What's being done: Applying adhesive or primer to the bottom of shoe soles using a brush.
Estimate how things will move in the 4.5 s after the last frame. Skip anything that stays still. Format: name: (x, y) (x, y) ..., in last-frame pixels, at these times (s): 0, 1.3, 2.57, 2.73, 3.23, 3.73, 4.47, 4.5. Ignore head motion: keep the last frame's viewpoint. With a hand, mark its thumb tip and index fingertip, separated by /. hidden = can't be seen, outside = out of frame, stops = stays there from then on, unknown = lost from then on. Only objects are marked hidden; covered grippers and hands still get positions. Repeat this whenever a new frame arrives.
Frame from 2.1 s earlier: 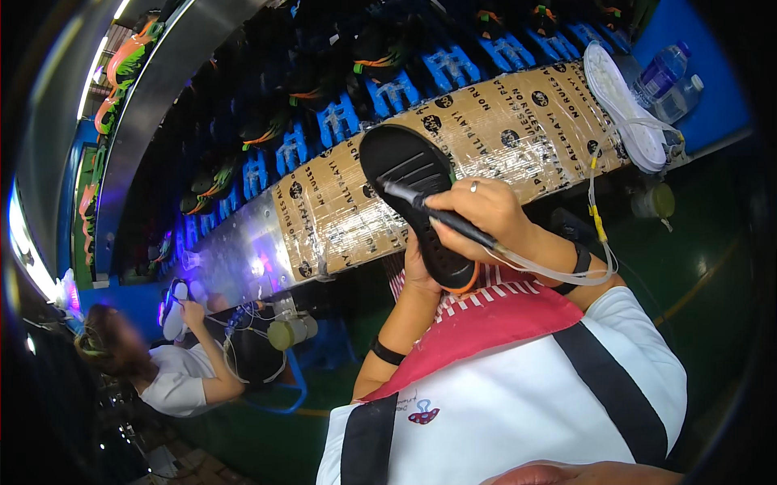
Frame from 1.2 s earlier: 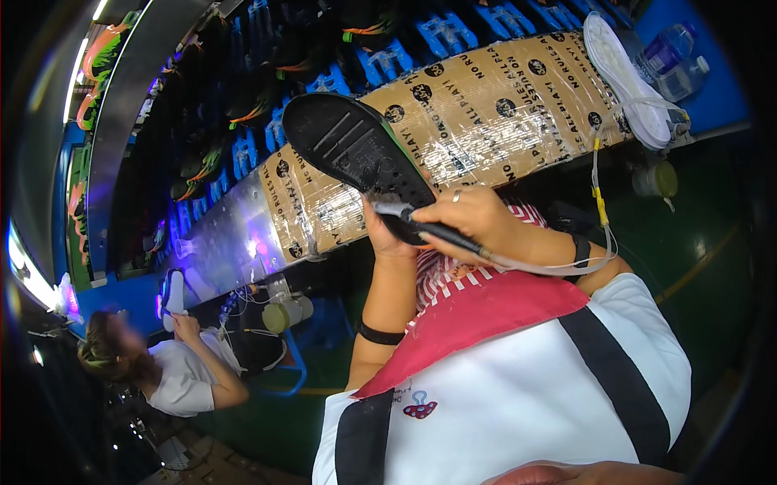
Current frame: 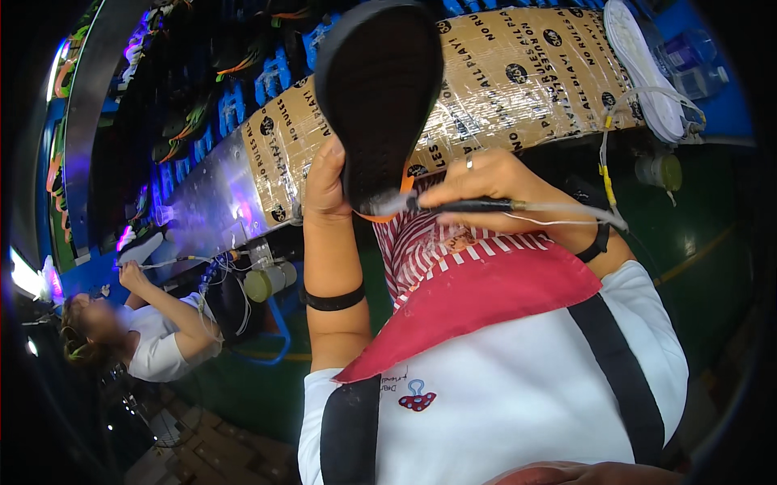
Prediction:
black glue brush with feed tube: (444, 205) (471, 141) (428, 117) (435, 103) (413, 143) (413, 189) (433, 199) (431, 197)
black sole with orange-green rim: (378, 109) (304, 109) (401, 144) (407, 142) (397, 138) (344, 125) (302, 120) (303, 117)
left hand: (331, 145)/(360, 115) (288, 141)/(305, 106) (370, 176)/(409, 147) (376, 173)/(415, 144) (357, 179)/(396, 141) (330, 176)/(378, 117) (278, 178)/(325, 110) (276, 177)/(324, 107)
right hand: (447, 222)/(428, 205) (479, 159)/(466, 132) (417, 124)/(416, 102) (427, 112)/(431, 90) (408, 159)/(409, 135) (410, 203)/(397, 177) (432, 230)/(415, 209) (431, 229)/(415, 207)

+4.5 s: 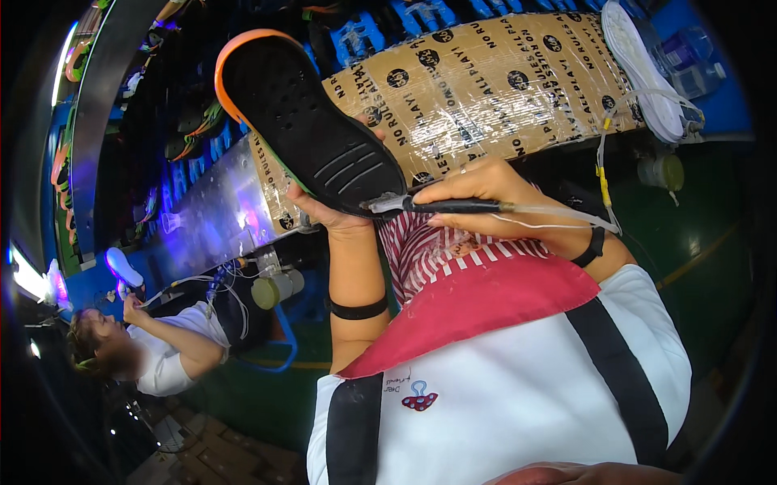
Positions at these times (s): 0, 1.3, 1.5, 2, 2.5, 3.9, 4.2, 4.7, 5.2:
black glue brush with feed tube: (437, 205) (441, 231) (435, 226) (448, 208) (474, 129) (538, 101) (541, 102) (561, 101) (522, 91)
black sole with orange-green rim: (310, 127) (409, 146) (412, 157) (408, 163) (419, 153) hidden hidden hidden hidden
left hand: (285, 186)/(330, 118) (353, 126)/(381, 125) (369, 124)/(391, 132) (370, 130)/(389, 136) (373, 151)/(408, 143) unknown
right hand: (438, 236)/(422, 215) (449, 246)/(432, 236) (454, 241)/(434, 231) (453, 225)/(440, 206) (472, 135)/(467, 122) (536, 107)/(531, 92) (540, 107)/(534, 93) (560, 106)/(556, 92) (534, 98)/(525, 82)

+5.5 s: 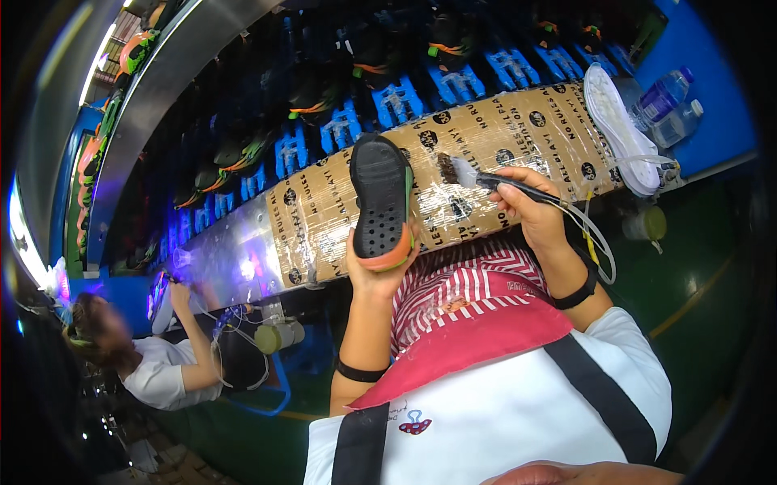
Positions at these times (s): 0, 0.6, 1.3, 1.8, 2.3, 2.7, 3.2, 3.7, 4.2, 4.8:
black glue brush with feed tube: (495, 181) (451, 194) (421, 240) (420, 272) (426, 267) (424, 279) (432, 279) (432, 284) (440, 288) (460, 228)
black sole with orange-green rim: (382, 201) (413, 213) (412, 214) (378, 202) (339, 206) (324, 202) (349, 190) (436, 206) (436, 222) (317, 182)
left hand: (359, 231)/(385, 214) (397, 235)/(426, 217) (393, 237)/(426, 223) (370, 237)/(410, 213) (336, 234)/(378, 199) (316, 245)/(370, 203) (330, 236)/(363, 208) (389, 216)/(408, 208) (403, 220)/(416, 216) (318, 211)/(335, 185)
right hand: (504, 187)/(498, 172) (447, 203)/(446, 182) (426, 248)/(416, 232) (425, 279)/(415, 263) (428, 285)/(417, 269) (427, 302)/(411, 284) (431, 295)/(416, 279) (435, 295)/(422, 284) (442, 297)/(427, 288) (463, 244)/(453, 225)

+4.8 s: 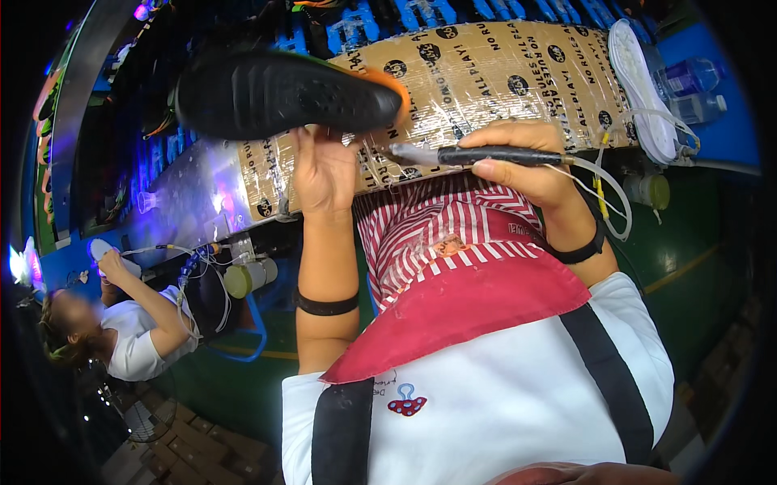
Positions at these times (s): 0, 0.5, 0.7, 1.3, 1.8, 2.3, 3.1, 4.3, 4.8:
black glue brush with feed tube: (474, 155) (475, 133) (457, 119) (436, 112) (424, 129) (416, 146) (416, 222) (419, 215) (434, 231)
black sole with orange-green rim: (291, 97) (358, 130) (382, 133) (400, 139) (394, 142) (372, 131) (310, 127) (402, 113) (406, 144)
left hand: (292, 130)/(313, 100) (322, 164)/(367, 125) (340, 168)/(386, 129) (360, 168)/(403, 141) (360, 167)/(397, 137) (335, 176)/(381, 138) (299, 176)/(342, 116) (327, 119)/(372, 106) (360, 114)/(383, 126)
right hand: (476, 176)/(464, 151) (469, 141)/(461, 123) (440, 127)/(435, 109) (425, 116)/(426, 97) (415, 141)/(414, 117) (407, 166)/(403, 142) (416, 242)/(399, 219) (424, 231)/(406, 217) (434, 242)/(418, 233)

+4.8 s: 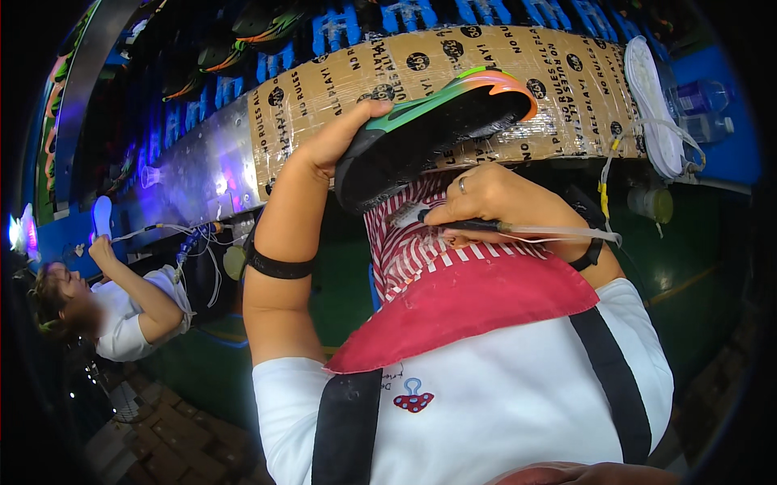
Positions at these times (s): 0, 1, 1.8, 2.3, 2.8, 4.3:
black glue brush with feed tube: (449, 221) (474, 133) (510, 102) (537, 106) (552, 114) (545, 122)
black sole with orange-green rim: (427, 133) (426, 137) (397, 106) outside hidden hidden
left hand: (384, 99)/(404, 114) (378, 124)/(415, 125) (336, 144)/(394, 120) outside unknown
right hand: (449, 232)/(434, 222) (471, 139)/(464, 126) (503, 112)/(502, 90) (532, 110)/(527, 94) (548, 119)/(541, 105) (541, 124)/(535, 112)

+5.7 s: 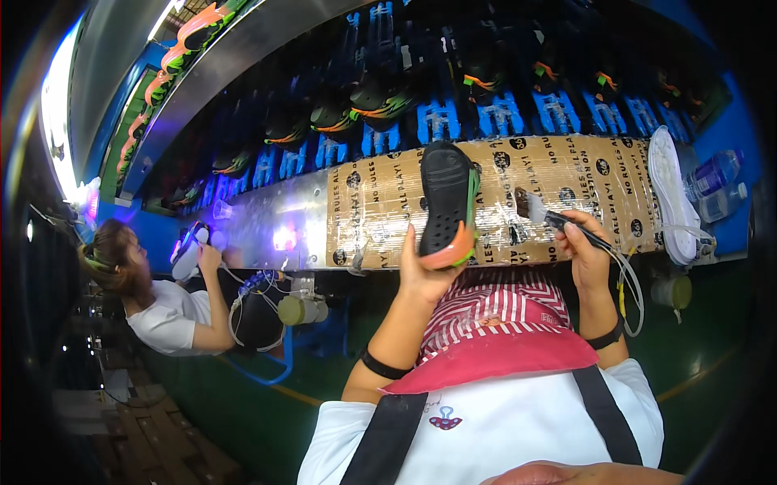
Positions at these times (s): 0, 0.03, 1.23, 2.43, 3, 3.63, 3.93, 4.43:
black glue brush with feed tube: (563, 222) (563, 221) (499, 225) (495, 251) (466, 299) (481, 266) (463, 297) (477, 291)
black sole with orange-green rim: (448, 204) (452, 204) (480, 227) (449, 219) (423, 206) (410, 206) (412, 207) (390, 198)
left hand: (408, 228)/(447, 222) (411, 227)/(452, 223) (460, 244)/(492, 233) (435, 243)/(468, 233) (416, 236)/(460, 217) (404, 240)/(448, 214) (408, 238)/(452, 214) (382, 235)/(432, 209)
right hand: (566, 225)/(562, 213) (568, 225)/(564, 213) (496, 233)/(503, 221) (490, 264)/(494, 246) (464, 308)/(460, 292) (478, 281)/(481, 263) (460, 301)/(460, 286) (471, 308)/(464, 290)

